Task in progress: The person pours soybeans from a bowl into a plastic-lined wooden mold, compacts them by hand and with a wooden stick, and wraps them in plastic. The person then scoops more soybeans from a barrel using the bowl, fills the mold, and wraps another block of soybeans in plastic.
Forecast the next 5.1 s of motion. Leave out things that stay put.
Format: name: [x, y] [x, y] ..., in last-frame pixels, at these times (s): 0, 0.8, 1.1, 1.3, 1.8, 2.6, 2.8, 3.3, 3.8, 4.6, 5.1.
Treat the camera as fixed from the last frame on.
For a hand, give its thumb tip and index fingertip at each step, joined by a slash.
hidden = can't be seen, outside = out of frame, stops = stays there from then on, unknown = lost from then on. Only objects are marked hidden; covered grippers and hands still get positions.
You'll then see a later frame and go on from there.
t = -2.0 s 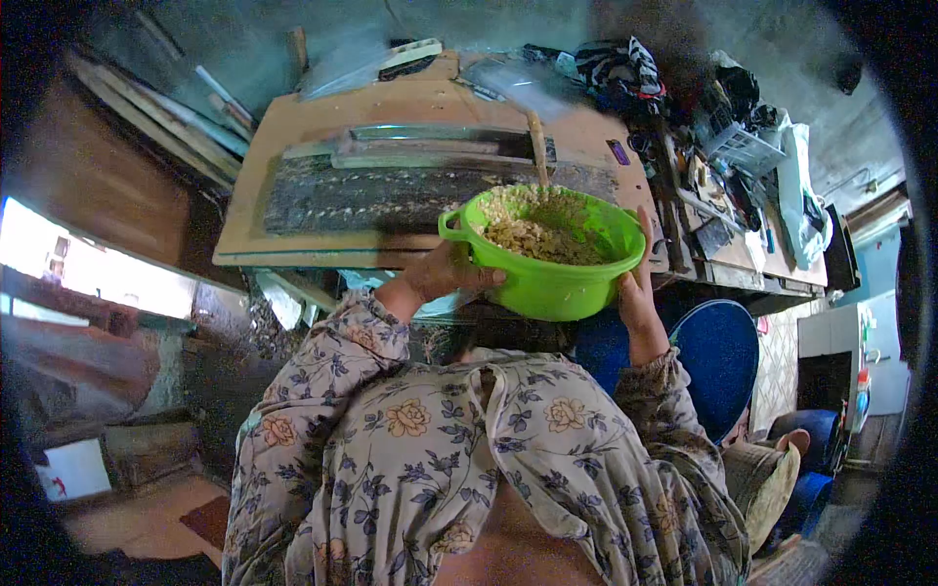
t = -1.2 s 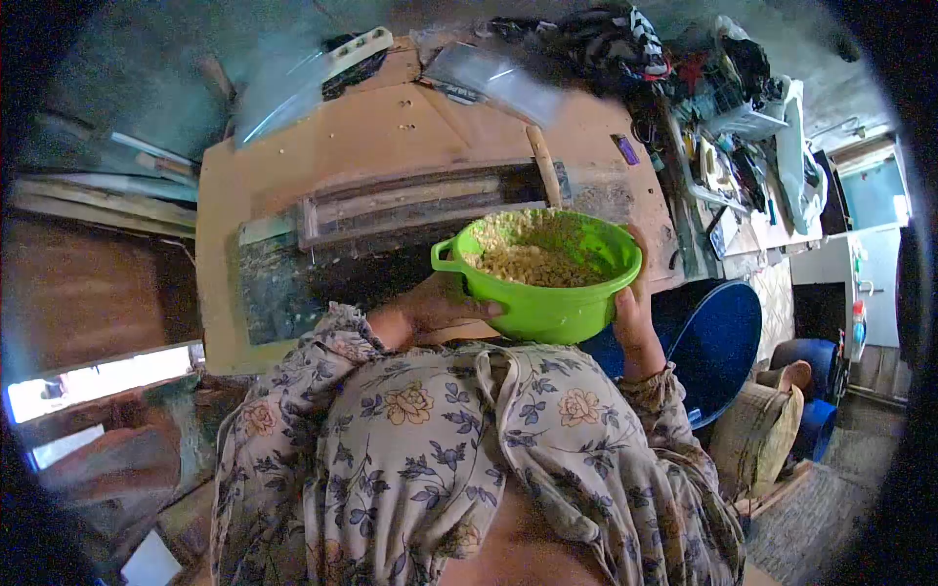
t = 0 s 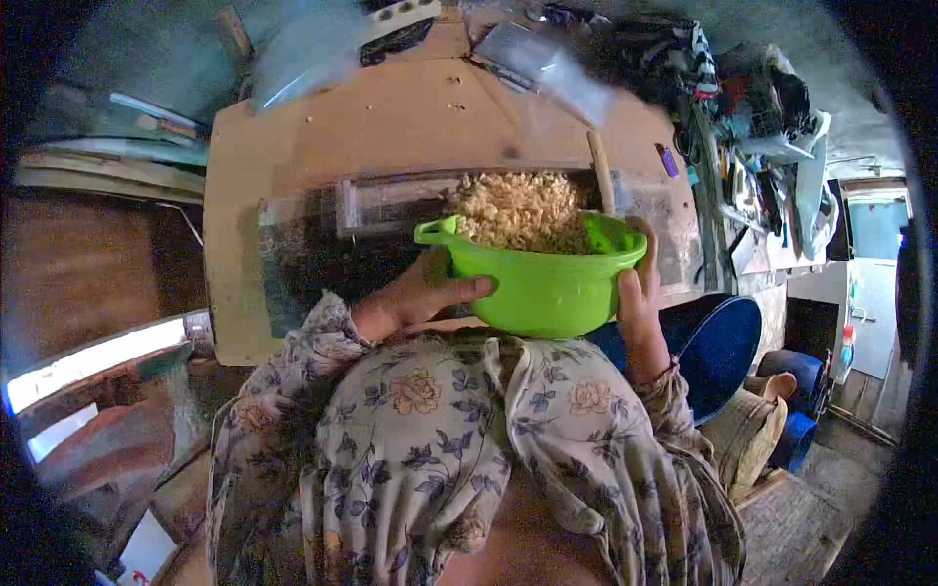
green plastic bowl: [542, 274] [435, 283] [413, 287] [412, 287] [473, 284] [579, 271] [601, 260] [510, 148] [432, 135] [339, 119] [318, 121]
left hand: [489, 294]/[495, 255] [374, 301]/[383, 252] [348, 295]/[362, 248] [358, 313]/[368, 263] [412, 304]/[424, 264] [541, 306]/[547, 271] [519, 279]/[527, 249] [429, 167]/[441, 165] [380, 191]/[371, 152] [308, 159]/[313, 157] [292, 166]/[300, 162]
right hand: [621, 277]/[634, 226] [519, 250]/[543, 196] [507, 266]/[531, 195] [494, 267]/[521, 203] [572, 272]/[585, 211] [663, 275]/[659, 227] [661, 303]/[691, 236] [638, 181]/[652, 135] [442, 142]/[431, 141] [394, 64]/[365, 72] [391, 64]/[370, 75]

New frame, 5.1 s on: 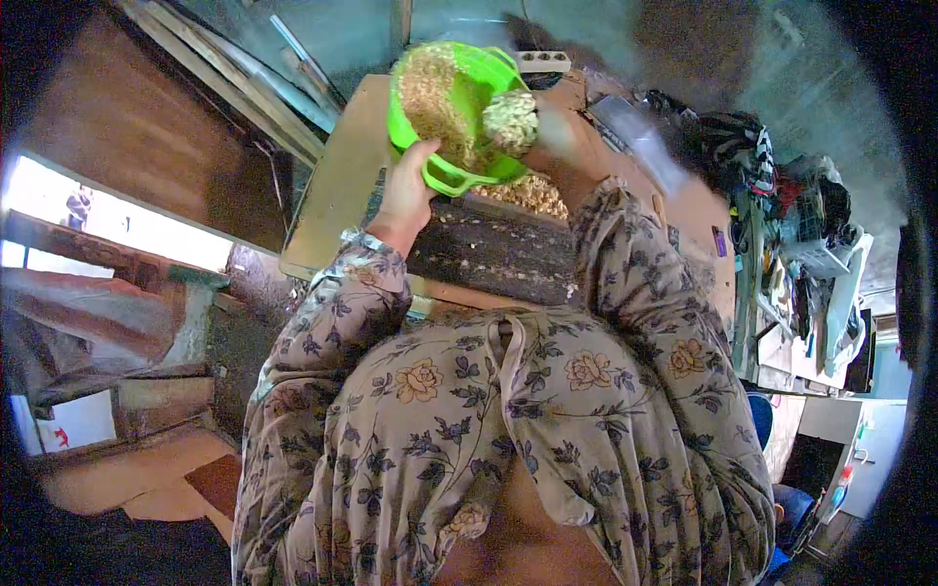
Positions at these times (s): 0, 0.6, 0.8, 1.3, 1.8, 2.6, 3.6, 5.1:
green plastic bowl: [459, 114] [385, 143] [387, 152] [391, 157] [392, 160] [391, 161] [394, 171] [398, 173]
left hand: [428, 139]/[432, 140] [351, 170]/[359, 165] [348, 185]/[364, 174] [346, 203]/[365, 187] [347, 209]/[367, 189] [348, 210]/[361, 188] [354, 221]/[373, 210] [351, 224]/[367, 203]
right hand: [520, 98]/[502, 99] [492, 170]/[491, 168] [511, 170]/[509, 164] [493, 181]/[483, 175] [486, 196]/[479, 188] [537, 206]/[530, 186] [501, 165]/[504, 164] [552, 221]/[550, 206]

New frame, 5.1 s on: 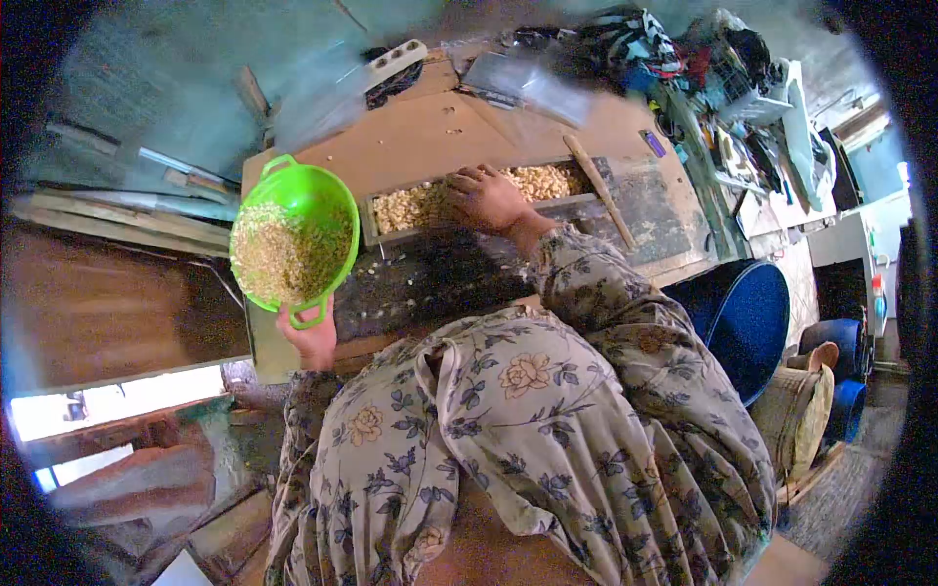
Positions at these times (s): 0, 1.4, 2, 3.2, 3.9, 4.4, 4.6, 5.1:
green plastic bowl: [296, 239] [296, 241] [296, 242] [299, 187] [440, 179] [466, 165] [463, 160] [490, 185]
left hand: [277, 307]/[285, 279] [276, 307]/[283, 280] [277, 309]/[285, 280] [253, 266]/[262, 234] [352, 246]/[377, 217] [421, 222]/[397, 164] [447, 226]/[386, 152] [435, 237]/[444, 223]
right hand: [456, 208]/[448, 195] [535, 200]/[522, 191] [565, 197]/[552, 186] [603, 194]/[605, 180] [613, 169]/[623, 163] [478, 166]/[474, 155] [438, 190]/[431, 207] [512, 151]/[488, 150]

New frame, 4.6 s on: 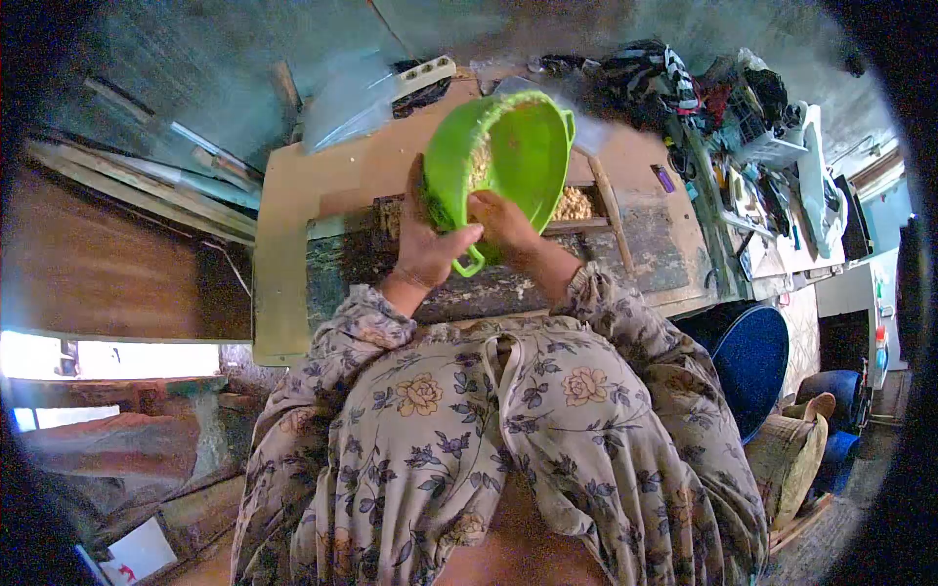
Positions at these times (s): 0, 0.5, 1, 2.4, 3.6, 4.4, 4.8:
green plastic bowl: [495, 173] [512, 199] [495, 215] [486, 218] [487, 218] [482, 164] [424, 111]
left hand: [476, 227]/[430, 157] [461, 238]/[470, 228] [447, 256]/[447, 227] [441, 278]/[437, 248] [439, 269]/[447, 255] [414, 178]/[428, 180] [406, 106]/[405, 115]
right hand: [468, 197]/[460, 211] [537, 171]/[516, 167] [622, 162]/[608, 168] [595, 198]/[597, 195] [603, 208]/[599, 201] [598, 158]/[597, 135] [613, 237]/[614, 243]

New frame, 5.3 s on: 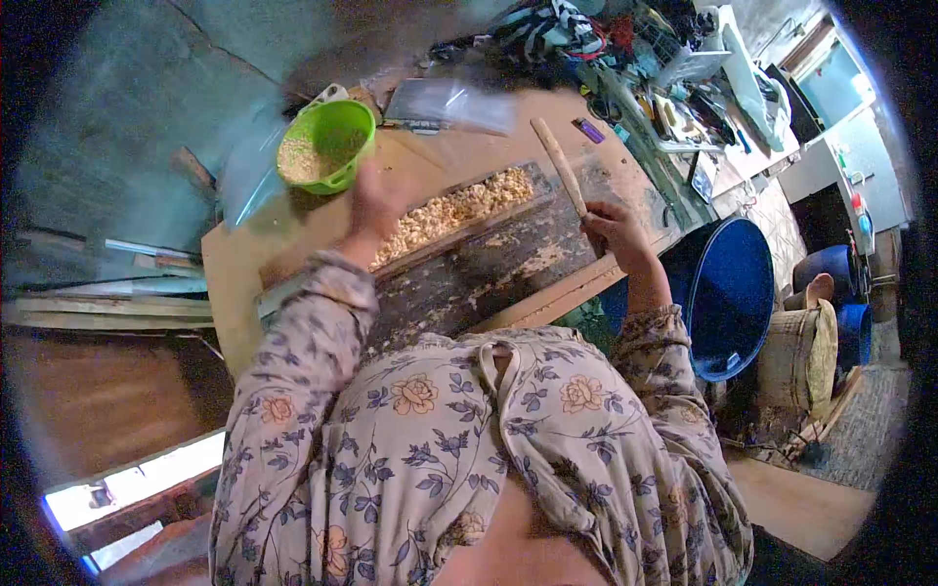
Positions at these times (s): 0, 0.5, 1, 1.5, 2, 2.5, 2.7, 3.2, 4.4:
wooden stick: [566, 176] [531, 210] [491, 220] [351, 289] [414, 259] [410, 258] [488, 230] [584, 184] [580, 160]
left hand: [412, 182]/[380, 149] [464, 254]/[470, 245] [342, 259]/[310, 244] [331, 293]/[321, 288] [311, 432]/[311, 428] [314, 423]/[312, 419] [313, 421]/[311, 416] [300, 357]/[291, 346] [377, 249]/[344, 233]
right hand: [586, 213]/[579, 209] [544, 241]/[540, 240] [506, 254]/[503, 251] [388, 319]/[386, 312] [431, 292]/[438, 288] [437, 293]/[442, 281] [506, 265]/[506, 265] [592, 209]/[588, 211] [532, 196]/[518, 170]

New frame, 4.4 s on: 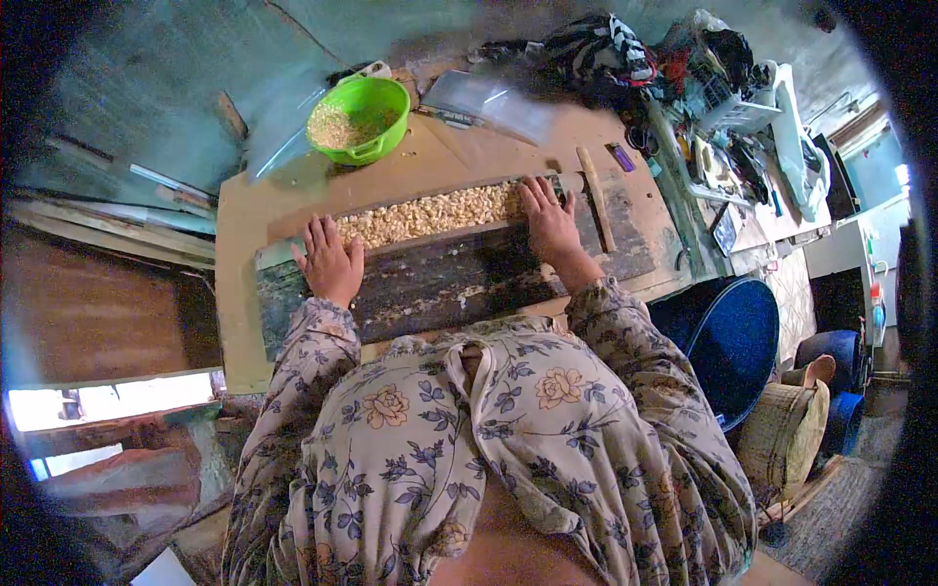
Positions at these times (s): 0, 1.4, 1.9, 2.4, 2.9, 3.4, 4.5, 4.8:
left hand: [355, 239]/[325, 216] [333, 252]/[330, 244] [328, 240]/[324, 234] [330, 236]/[320, 190] [323, 231]/[321, 228] [362, 236]/[366, 210] [361, 236]/[366, 232] [328, 245]/[331, 239]
right hand: [534, 214]/[523, 183] [548, 215]/[539, 203] [538, 192]/[540, 184] [541, 191]/[528, 145] [543, 189]/[540, 177] [547, 180]/[547, 161] [535, 201]/[530, 192] [537, 204]/[530, 197]

